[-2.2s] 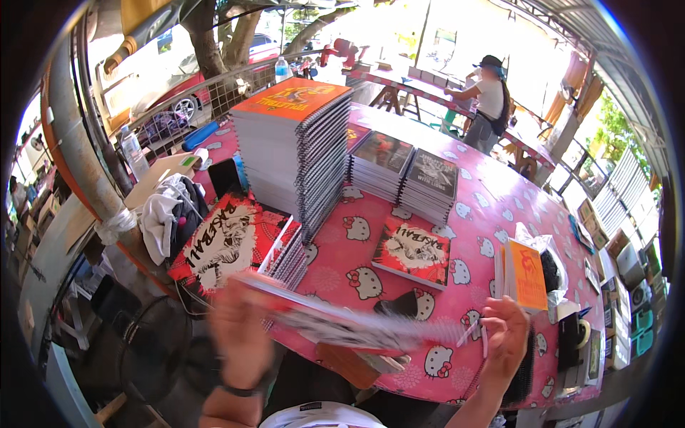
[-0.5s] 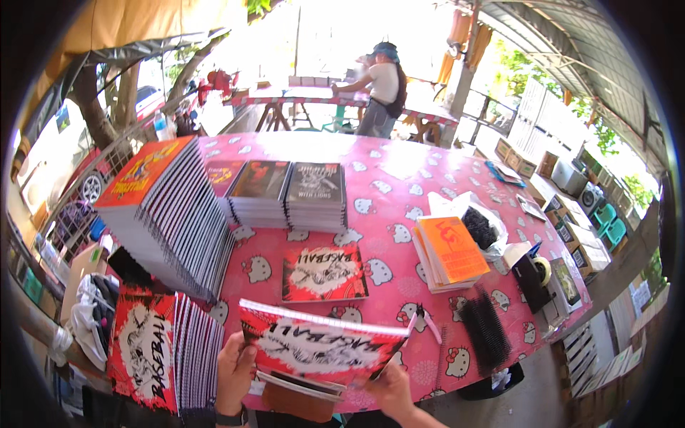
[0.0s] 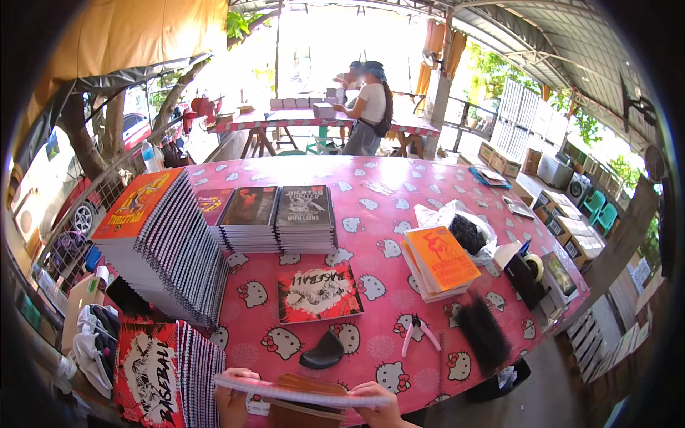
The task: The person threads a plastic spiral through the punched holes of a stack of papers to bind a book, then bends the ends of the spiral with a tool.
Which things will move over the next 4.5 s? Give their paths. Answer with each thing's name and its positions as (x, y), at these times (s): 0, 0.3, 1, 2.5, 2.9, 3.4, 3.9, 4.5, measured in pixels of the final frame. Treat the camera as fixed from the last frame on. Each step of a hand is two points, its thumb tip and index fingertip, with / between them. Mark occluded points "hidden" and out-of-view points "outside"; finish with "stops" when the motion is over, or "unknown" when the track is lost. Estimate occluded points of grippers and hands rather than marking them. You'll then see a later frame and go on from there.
red Baseball book: (302, 396) (295, 412) (297, 395) (307, 380) (308, 373) (306, 374) (304, 374) (310, 378)
black plastic spiral coil: hidden hidden hidden hidden (409, 384) (402, 382) (394, 383) hidden
left hand: (247, 383)/(246, 377) (229, 391)/(239, 377) (231, 390)/(241, 361) (368, 388)/(347, 368) (372, 383)/(359, 371) (358, 388)/(361, 383) (355, 394)/(361, 386) (376, 403)/(390, 384)
right hand: (351, 406)/(350, 390) (347, 420)/(352, 409) (336, 407)/(345, 384) (481, 322)/(480, 310) (392, 385)/(380, 369) (389, 388)/(384, 374) (383, 390)/(374, 379) (383, 399)/(385, 386)

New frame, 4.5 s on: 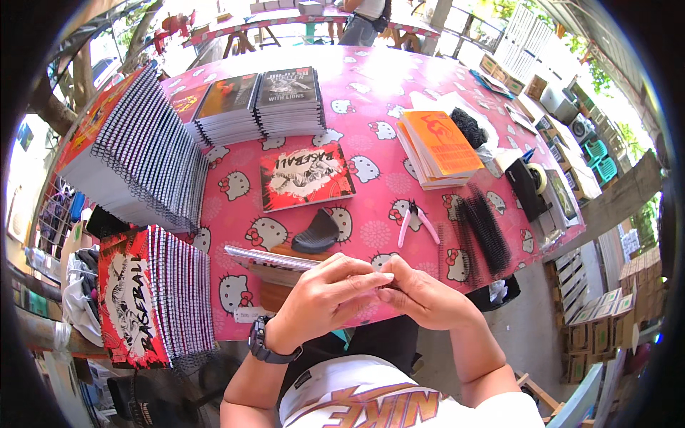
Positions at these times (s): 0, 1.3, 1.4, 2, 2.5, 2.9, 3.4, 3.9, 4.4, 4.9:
black plastic spiral coil: hidden (393, 273) (393, 273) (392, 273) (389, 281) (401, 283) (415, 286) (412, 284) (408, 281) (410, 292)
black curved rubber pad tool: (316, 233) (316, 233) (316, 233) (316, 233) (316, 233) (316, 233) (316, 233) (345, 245) (370, 265) (377, 282)
left hand: (372, 301)/(389, 276) (356, 292)/(354, 265) (356, 289)/(352, 263) (348, 280)/(352, 274) (348, 282)/(349, 279) (353, 285)/(356, 276) (365, 293)/(361, 286) (366, 297)/(364, 284) (361, 291)/(359, 277) (341, 286)/(330, 273)
right hand: (379, 297)/(381, 280) (375, 282)/(371, 267) (376, 281)/(372, 266) (374, 277)/(369, 264) (374, 286)/(366, 274) (377, 286)/(377, 276) (342, 245)/(349, 224) (347, 269)/(350, 237) (379, 274)/(369, 251) (417, 280)/(370, 277)

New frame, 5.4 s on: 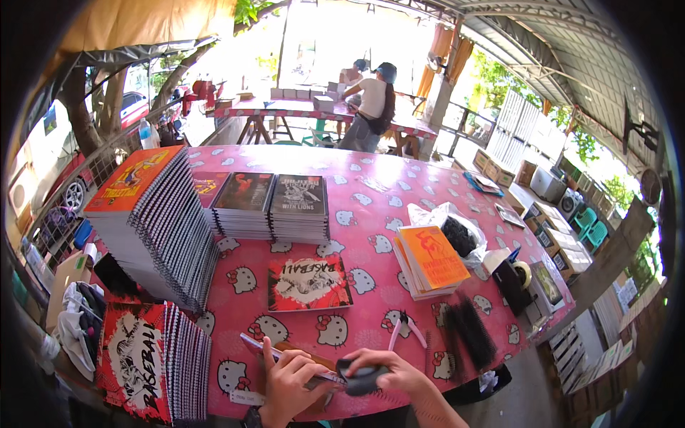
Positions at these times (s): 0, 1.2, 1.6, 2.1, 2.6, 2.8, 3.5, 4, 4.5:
black plastic spiral coil: (398, 398) (382, 389) (358, 390) (357, 391) (345, 387) (340, 374) (334, 380) (327, 378) (319, 369)
black curved rubber pad tool: (361, 378) (356, 362) (339, 357) (335, 353) (330, 367) (320, 344) (299, 349) (297, 345) (295, 336)
left hand: (333, 384)/(323, 375) (323, 377)/(319, 371) (308, 378)/(294, 367) (312, 378)/(294, 344) (303, 367)/(292, 348) (303, 368)/(293, 351) (277, 352)/(257, 321) (268, 352)/(255, 327) (266, 348)/(256, 326)
right hand: (375, 387)/(352, 374) (368, 372)/(347, 357) (343, 373)/(333, 356) (329, 366)/(328, 346) (362, 374)/(329, 364) (332, 356)/(324, 345) (317, 360)/(306, 346) (299, 357)/(296, 339) (294, 339)/(295, 329)

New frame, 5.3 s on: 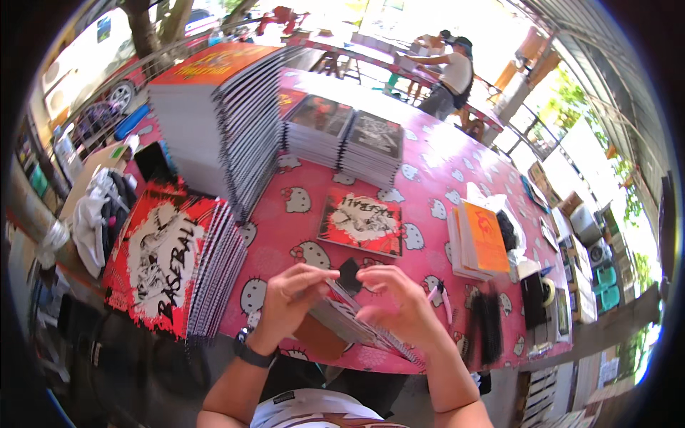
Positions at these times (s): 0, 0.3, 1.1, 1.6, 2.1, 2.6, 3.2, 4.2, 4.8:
red Baseball book: (353, 319) (374, 328) (345, 423) (110, 276) (152, 250) (149, 248) (152, 251) stops
red Baseball book: (361, 223) (361, 223) (361, 223) (361, 223) (361, 223) (361, 223) (361, 223) (399, 228) (388, 301)
black plastic spiral coil: (375, 324) (381, 318) outside (178, 202) (192, 276) (187, 281) (190, 276) (196, 273) (196, 273)
left hand: (324, 289)/(334, 272) (357, 314)/(359, 303) (343, 346)/(309, 282) (74, 292)/(47, 257) (100, 265)/(108, 255) (92, 266)/(105, 249) (96, 269)/(106, 249) (299, 351)/(276, 324) (330, 276)/(335, 257)
right hand: (355, 316)/(363, 276) (363, 323)/(373, 309) (390, 354)/(391, 333) (155, 124)/(170, 64) (214, 185)/(216, 191) (214, 190)/(215, 192) (205, 181)/(214, 199) (427, 238)/(433, 236) (396, 341)/(403, 329)

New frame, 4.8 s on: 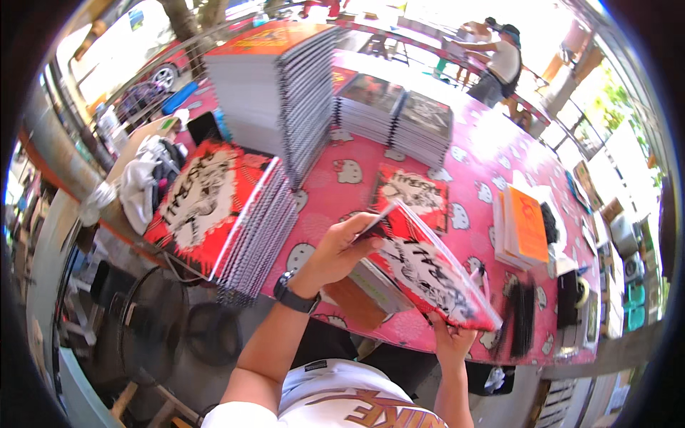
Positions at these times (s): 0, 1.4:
red Baseball book: (428, 270) (375, 271)
left hand: (375, 239)/(381, 221) (140, 222)/(158, 200)
right hand: (431, 314)/(439, 302) (227, 302)/(233, 297)

